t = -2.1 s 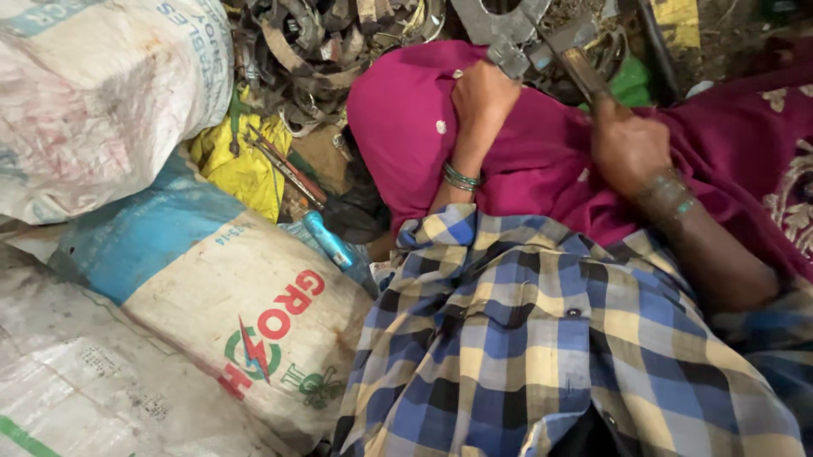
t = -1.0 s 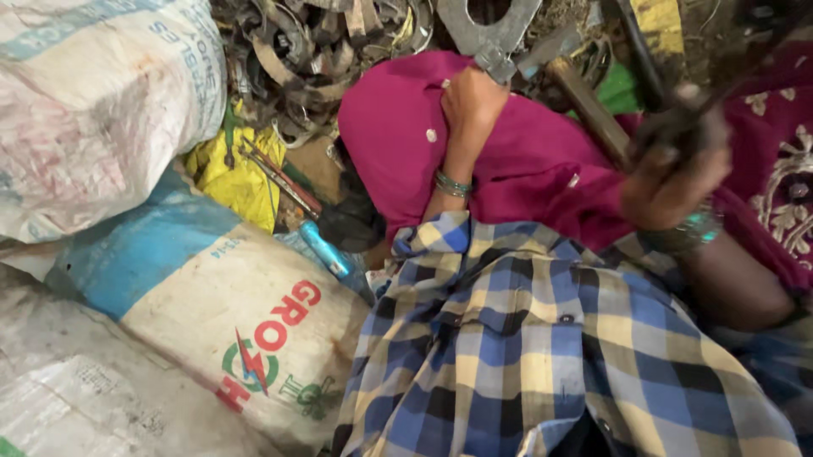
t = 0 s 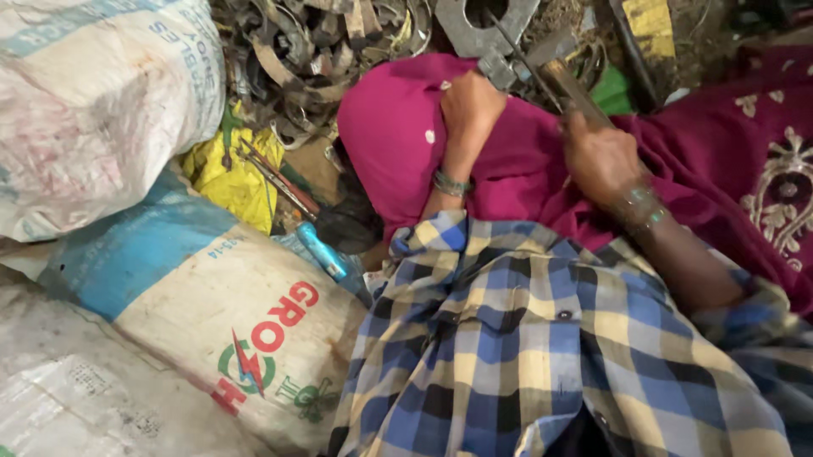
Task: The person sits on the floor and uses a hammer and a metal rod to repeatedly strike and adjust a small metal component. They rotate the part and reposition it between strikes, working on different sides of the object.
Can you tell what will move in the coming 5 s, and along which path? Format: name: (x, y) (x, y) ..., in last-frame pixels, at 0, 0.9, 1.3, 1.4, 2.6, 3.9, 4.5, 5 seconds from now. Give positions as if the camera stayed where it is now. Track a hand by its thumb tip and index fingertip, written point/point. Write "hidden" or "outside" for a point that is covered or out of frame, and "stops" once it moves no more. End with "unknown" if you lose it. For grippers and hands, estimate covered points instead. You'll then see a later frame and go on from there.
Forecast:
small grey metal housing: (497, 70) (497, 69) (521, 93) (526, 102) (501, 48) (486, 45) (489, 58) (489, 61)
long black-handled screwdriver: (549, 93) (592, 93) (580, 58) (564, 75) (597, 53) (646, 47) (621, 83) (598, 84)
left hand: (505, 76)/(487, 86) (522, 85)/(513, 73) (534, 132)/(530, 121) (536, 136)/(533, 127) (490, 55)/(481, 15) (503, 34)/outside (527, 51)/(488, 4) (529, 60)/(490, 12)
right hand: (580, 121)/(584, 77) (582, 114)/(592, 84) (562, 93)/(562, 62) (555, 105)/(546, 74) (581, 80)/(600, 51) (662, 72)/(663, 42) (651, 104)/(648, 84) (615, 93)/(625, 89)

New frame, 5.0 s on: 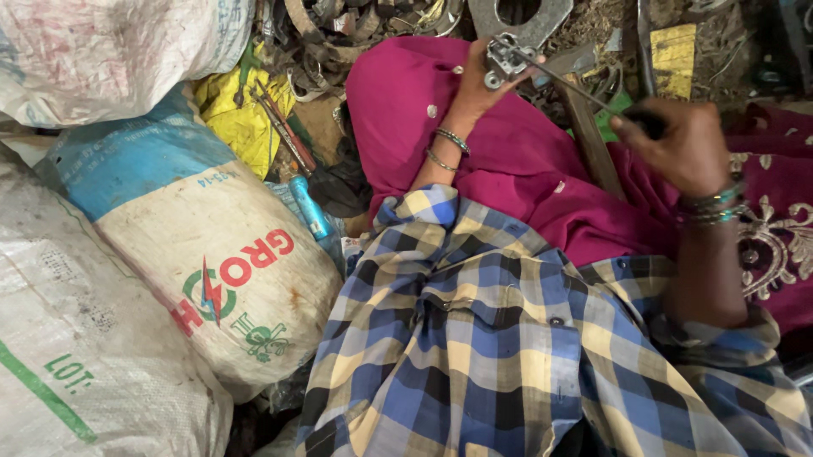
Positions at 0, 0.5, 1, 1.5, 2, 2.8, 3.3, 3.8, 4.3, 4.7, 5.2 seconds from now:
small grey metal housing: (507, 58) (490, 60) (483, 53) (503, 103) (499, 76) (498, 73) (495, 91) (507, 96) (509, 84) (515, 78) (505, 82)
long black-handled screwdriver: (606, 108) (589, 112) (564, 118) (619, 134) (566, 147) (541, 157) (568, 168) (582, 170) (549, 172) (545, 164) (550, 161)
left hand: (545, 67)/(519, 10) (520, 65)/(509, 38) (515, 54)/(499, 22) (498, 137)/(518, 97) (497, 85)/(484, 52) (492, 78)/(479, 47) (498, 128)/(490, 81) (510, 126)/(505, 99) (504, 103)/(495, 67) (511, 92)/(497, 61) (514, 103)/(503, 74)
right hand: (619, 120)/(630, 119) (601, 127)/(599, 128) (584, 133)/(581, 147) (646, 154)/(646, 146) (593, 169)/(586, 185) (562, 182)/(555, 204) (578, 195)/(581, 211) (600, 207)/(600, 213) (555, 218)/(556, 226) (552, 217)/(550, 231) (566, 197)/(565, 210)

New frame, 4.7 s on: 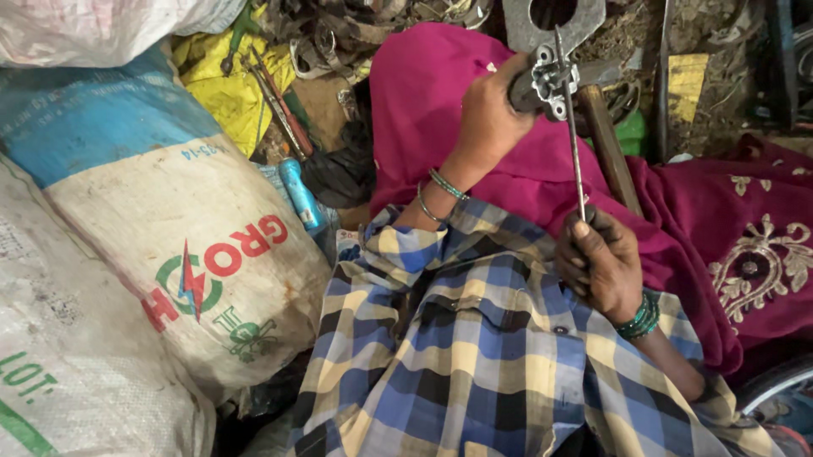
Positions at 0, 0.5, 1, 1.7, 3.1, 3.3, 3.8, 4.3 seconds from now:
small grey metal housing: (549, 81) (530, 85) (537, 132) (530, 102) (510, 72) (499, 74) (511, 86) (523, 99)
long black-handled screwdriver: (577, 171) (575, 169) (611, 183) (571, 180) (567, 168) (601, 189) (618, 203) (608, 198)
left hand: (541, 95)/(535, 61) (536, 108)/(530, 76) (545, 167)/(537, 148) (543, 122)/(539, 101) (535, 85)/(532, 72) (524, 87)/(521, 74) (522, 92)/(519, 80) (527, 101)/(522, 88)
right hand: (579, 225)/(573, 239) (587, 207)/(584, 219) (634, 214)/(625, 211) (592, 212)/(584, 230) (601, 185)/(579, 200) (614, 228)/(595, 212) (642, 258)/(643, 216) (633, 251)/(638, 213)

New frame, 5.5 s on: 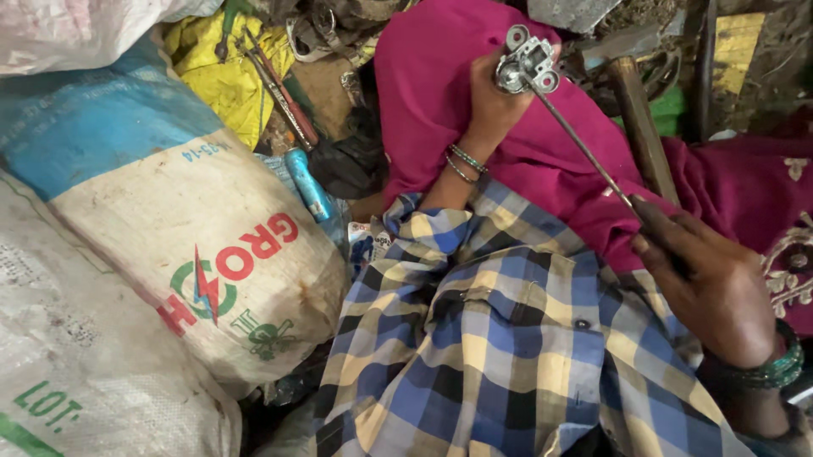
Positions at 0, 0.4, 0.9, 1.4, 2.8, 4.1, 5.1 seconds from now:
small grey metal housing: (525, 65) (529, 76) (555, 102) (536, 57) (542, 100) (548, 112) (547, 66)
long black-handled screwdriver: (615, 188) (623, 190) (666, 194) (624, 155) (651, 188) (655, 202) (615, 156)
left hand: (544, 72)/(543, 55) (542, 78)/(542, 64) (549, 122)/(556, 99) (553, 79)/(554, 68) (549, 117)/(551, 84) (540, 133)/(556, 105) (561, 85)/(559, 73)
right hand: (635, 244)/(637, 202) (650, 252)/(652, 211) (708, 248)/(703, 207) (639, 199)/(639, 167) (681, 229)/(672, 194) (687, 250)/(682, 214) (623, 184)/(617, 157)

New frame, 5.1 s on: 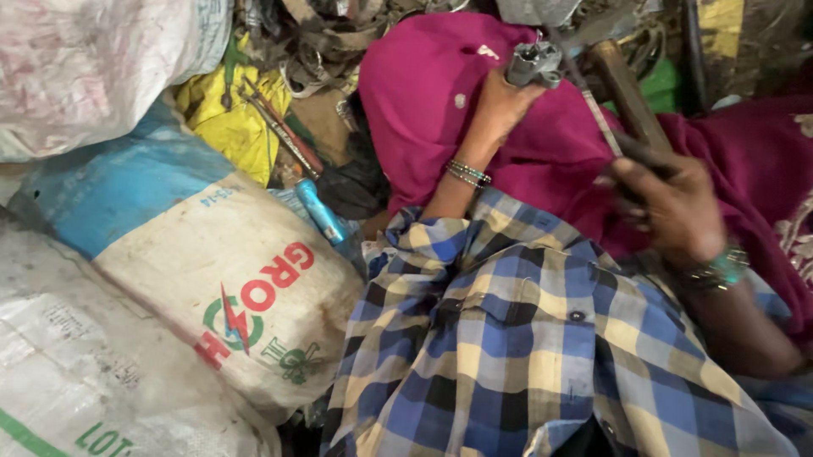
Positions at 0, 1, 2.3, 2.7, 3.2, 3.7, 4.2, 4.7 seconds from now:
small grey metal housing: (533, 65) (544, 60) outside (521, 1) (578, 55) (559, 86) (590, 79) (599, 81)
long black-handled screwdriver: (612, 142) (736, 24) (731, 34) (730, 35) (686, 44) (696, 41) (717, 43) (714, 40)
left hand: (550, 81)/(547, 70) (557, 80)/(533, 63) outside outside (531, 41)/(555, 32) (536, 42)/(538, 45) (562, 50)/(561, 49) (569, 52)/(568, 55)
right hand: (625, 169)/(616, 143) (728, 54)/(741, 29) (722, 45)/(740, 11) (714, 49)/(728, 16) (686, 68)/(709, 47) (678, 56)/(678, 43) (640, 102)/(658, 70) (641, 84)/(652, 73)

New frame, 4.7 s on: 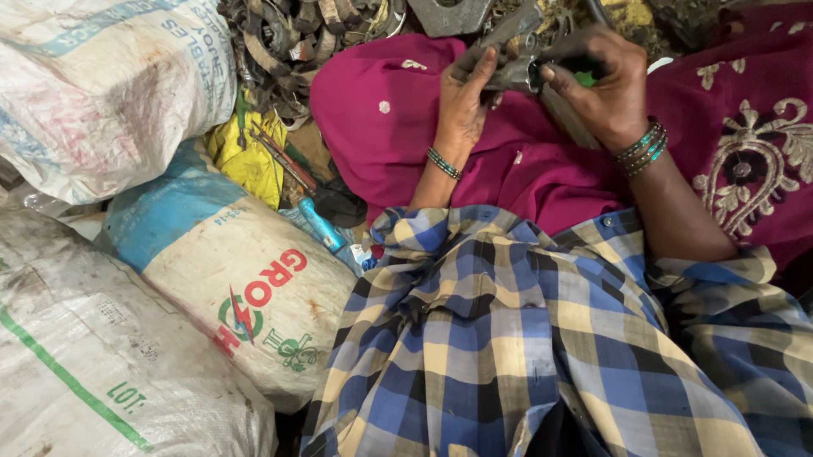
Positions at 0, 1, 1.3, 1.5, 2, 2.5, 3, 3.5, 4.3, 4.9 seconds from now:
small grey metal housing: (517, 75) (503, 83) (504, 84) (508, 85) (510, 86) (444, 70) (464, 89) (505, 78) (556, 50) (571, 41)
left hand: (488, 56)/(494, 57) (476, 59)/(480, 61) (481, 58)/(487, 67) (490, 60)/(494, 63) (495, 53)/(500, 60) (404, 47)/(411, 59) (434, 50)/(446, 63) (467, 47)/(480, 52) (521, 75)/(506, 51) (526, 77)/(514, 48)
right hand: (548, 71)/(554, 60) (524, 108)/(520, 96) (530, 111)/(525, 95) (535, 111)/(532, 95) (548, 101)/(537, 88) (575, 63)/(579, 50) (596, 54)/(608, 55) (527, 113)/(559, 34) (592, 42)/(582, 28) (603, 45)/(610, 9)

